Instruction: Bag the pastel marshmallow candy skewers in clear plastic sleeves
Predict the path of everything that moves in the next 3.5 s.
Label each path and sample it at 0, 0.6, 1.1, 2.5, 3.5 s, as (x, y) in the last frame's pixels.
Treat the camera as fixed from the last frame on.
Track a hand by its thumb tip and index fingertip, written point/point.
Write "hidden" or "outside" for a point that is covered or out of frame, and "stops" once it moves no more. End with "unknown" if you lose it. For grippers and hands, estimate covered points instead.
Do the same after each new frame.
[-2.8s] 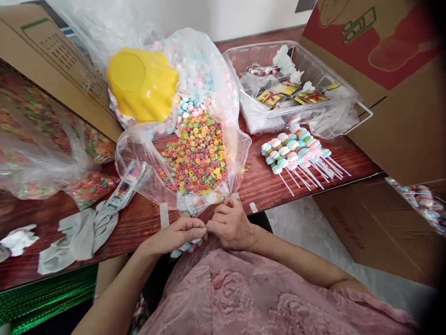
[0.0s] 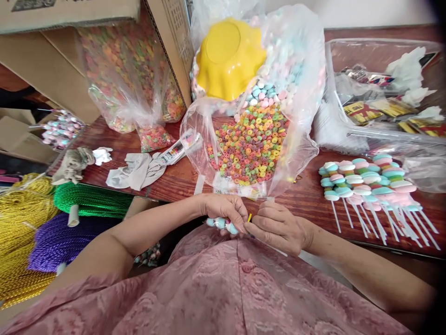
sleeved marshmallow skewer: (229, 227) (229, 200) (245, 161) (149, 242) hidden
gold twist tie: (249, 219) (241, 209) (250, 179) hidden hidden
left hand: (250, 238)/(244, 235) (228, 204)/(231, 195) (251, 186)/(248, 188) (144, 235)/(146, 240) (237, 190)/(238, 191)
right hand: (260, 237)/(243, 239) (243, 208)/(244, 214) (249, 179)/(253, 187) (242, 208)/(243, 214) (292, 189)/(284, 187)

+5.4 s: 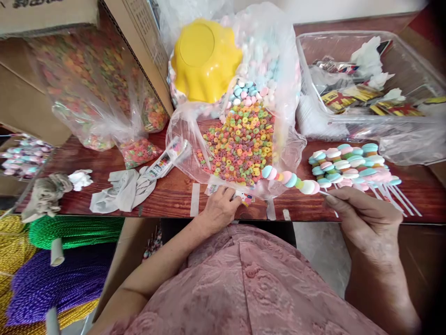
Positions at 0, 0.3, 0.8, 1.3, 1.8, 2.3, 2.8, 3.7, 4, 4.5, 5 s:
pastel marshmallow skewer: hidden (286, 191) (269, 210) (271, 207) (256, 208) (257, 206) (251, 204) (247, 186) (244, 192) (242, 176) (234, 175)
clear printed plastic sleeve: (230, 191) (231, 190) (231, 191) (226, 191) (229, 193) (231, 194) (229, 200) (233, 186) (232, 188) (212, 146) (190, 152)
left hand: (235, 201)/(237, 202) (237, 198)/(233, 201) (236, 197)/(233, 200) (234, 201)/(233, 200) (237, 202)/(235, 203) (237, 203)/(235, 204) (250, 219)/(248, 202) (237, 197)/(240, 180) (237, 204)/(246, 176) (242, 211)/(240, 182) (201, 139)/(211, 155)

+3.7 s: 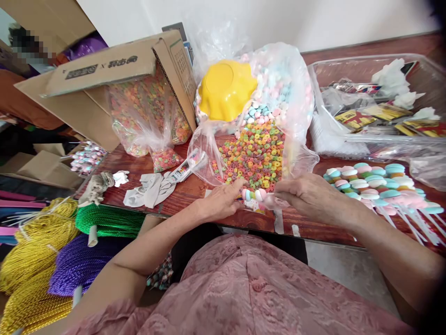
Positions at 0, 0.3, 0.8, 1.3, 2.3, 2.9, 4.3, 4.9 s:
pastel marshmallow skewer: (254, 195) (252, 201) (249, 185) (241, 183) (234, 191) (231, 187) (230, 195) (232, 186)
clear printed plastic sleeve: (240, 194) (240, 196) (225, 157) (206, 161) (206, 166) (206, 166) (206, 169) (208, 165)
left hand: (244, 205)/(248, 189) (244, 212)/(255, 186) (243, 213)/(245, 189) (216, 151)/(222, 164) (218, 161)/(225, 176) (217, 165)/(227, 173) (218, 165)/(222, 180) (235, 180)/(241, 184)
right hand: (274, 194)/(282, 200) (268, 201)/(273, 209) (267, 199)/(269, 213) (264, 203)/(258, 199) (251, 203)/(247, 207) (247, 202)/(245, 209) (249, 208)/(248, 217) (247, 203)/(245, 210)

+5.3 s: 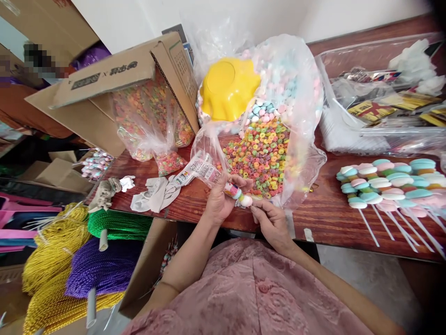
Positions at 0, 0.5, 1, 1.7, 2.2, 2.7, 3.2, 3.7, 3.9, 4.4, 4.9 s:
pastel marshmallow skewer: (235, 193) (234, 193) (235, 190) (236, 194) (236, 193) (233, 198) (230, 198) (228, 199) (229, 199) (225, 196) (229, 192)
clear printed plastic sleeve: (210, 173) (214, 172) (215, 172) (216, 175) (217, 177) (210, 184) (210, 185) (207, 184) (212, 182) (209, 180) (219, 181)
left hand: (227, 172)/(234, 182) (234, 176)/(238, 189) (258, 195)/(250, 198) (240, 179)/(247, 190) (235, 183)/(241, 184) (218, 172)/(221, 190) (218, 177)/(225, 188) (213, 174)/(219, 189) (221, 176)/(227, 193) (218, 175)/(223, 189) (236, 181)/(241, 196)
right hand: (253, 207)/(250, 215) (249, 209)/(245, 215) (248, 206)/(245, 213) (255, 208)/(248, 209) (250, 205)/(254, 217) (251, 208)/(246, 214) (249, 208)/(242, 208) (249, 211)/(253, 222) (245, 212)/(252, 221) (246, 214)/(246, 223) (243, 207)/(242, 216)

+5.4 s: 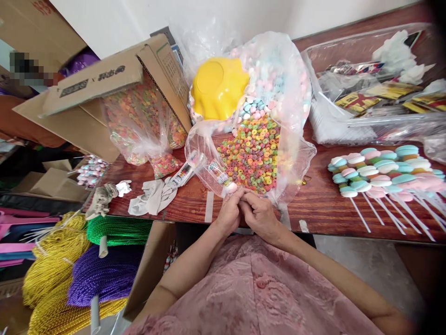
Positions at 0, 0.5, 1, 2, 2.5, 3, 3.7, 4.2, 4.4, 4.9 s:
pastel marshmallow skewer: (224, 181) (254, 212) (253, 206) (259, 203) (261, 201) (260, 199) (296, 179) (280, 186) (276, 186) (265, 183)
clear printed plastic sleeve: (215, 173) (253, 208) (253, 206) (262, 199) (266, 195) (264, 194) (302, 172) (284, 179) (279, 180) (267, 177)
gold twist tie: hidden hidden hidden (299, 182) (306, 180) (324, 189) (288, 204) (274, 209) (271, 209) (259, 210)
left hand: (246, 189)/(250, 197) (263, 220)/(261, 241) (251, 214)/(249, 218) (245, 211)/(250, 210) (253, 210)/(254, 214) (253, 212)/(253, 216) (287, 203)/(288, 206) (273, 206)/(277, 207) (270, 207)/(274, 208) (261, 199)/(263, 203)
right hand: (242, 202)/(239, 209) (249, 199)/(242, 202) (259, 215)/(255, 214) (255, 210)/(256, 208) (316, 184)/(308, 185) (329, 191)/(329, 202) (295, 203)/(291, 210) (283, 209)/(281, 213) (279, 206)/(279, 209) (270, 215)/(260, 215)

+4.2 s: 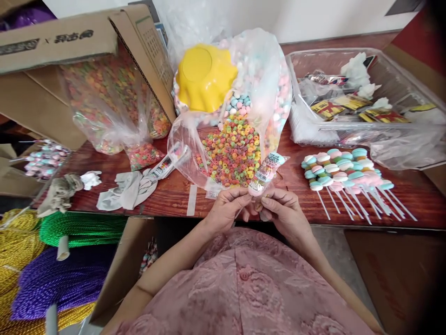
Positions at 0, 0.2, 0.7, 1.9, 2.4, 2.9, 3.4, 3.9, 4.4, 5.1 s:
pastel marshmallow skewer: (262, 178) (259, 178) (248, 176) (239, 169) (239, 174) (240, 171) (244, 171) (259, 183) (280, 236) (230, 164)
clear printed plastic sleeve: (266, 171) (262, 173) (251, 170) (242, 164) (241, 167) (242, 166) (247, 166) (263, 180) (288, 238) (229, 161)
gold twist tie: (256, 200) (253, 200) (242, 201) (232, 192) (238, 196) (234, 188) (230, 180) (241, 193) (245, 219) (236, 181)
left hand: (255, 196)/(259, 198) (253, 197)/(256, 199) (245, 190)/(246, 195) (233, 184)/(235, 187) (231, 185)/(235, 190) (232, 187)/(233, 196) (232, 185)/(236, 193) (241, 195)/(244, 201) (247, 230)/(242, 230) (242, 201)/(240, 205)
right hand: (264, 199)/(262, 204) (260, 197)/(261, 200) (252, 206)/(242, 206) (233, 197)/(237, 198) (242, 193)/(235, 189) (237, 190)/(227, 187) (234, 195)/(242, 182) (240, 201)/(247, 200) unknown

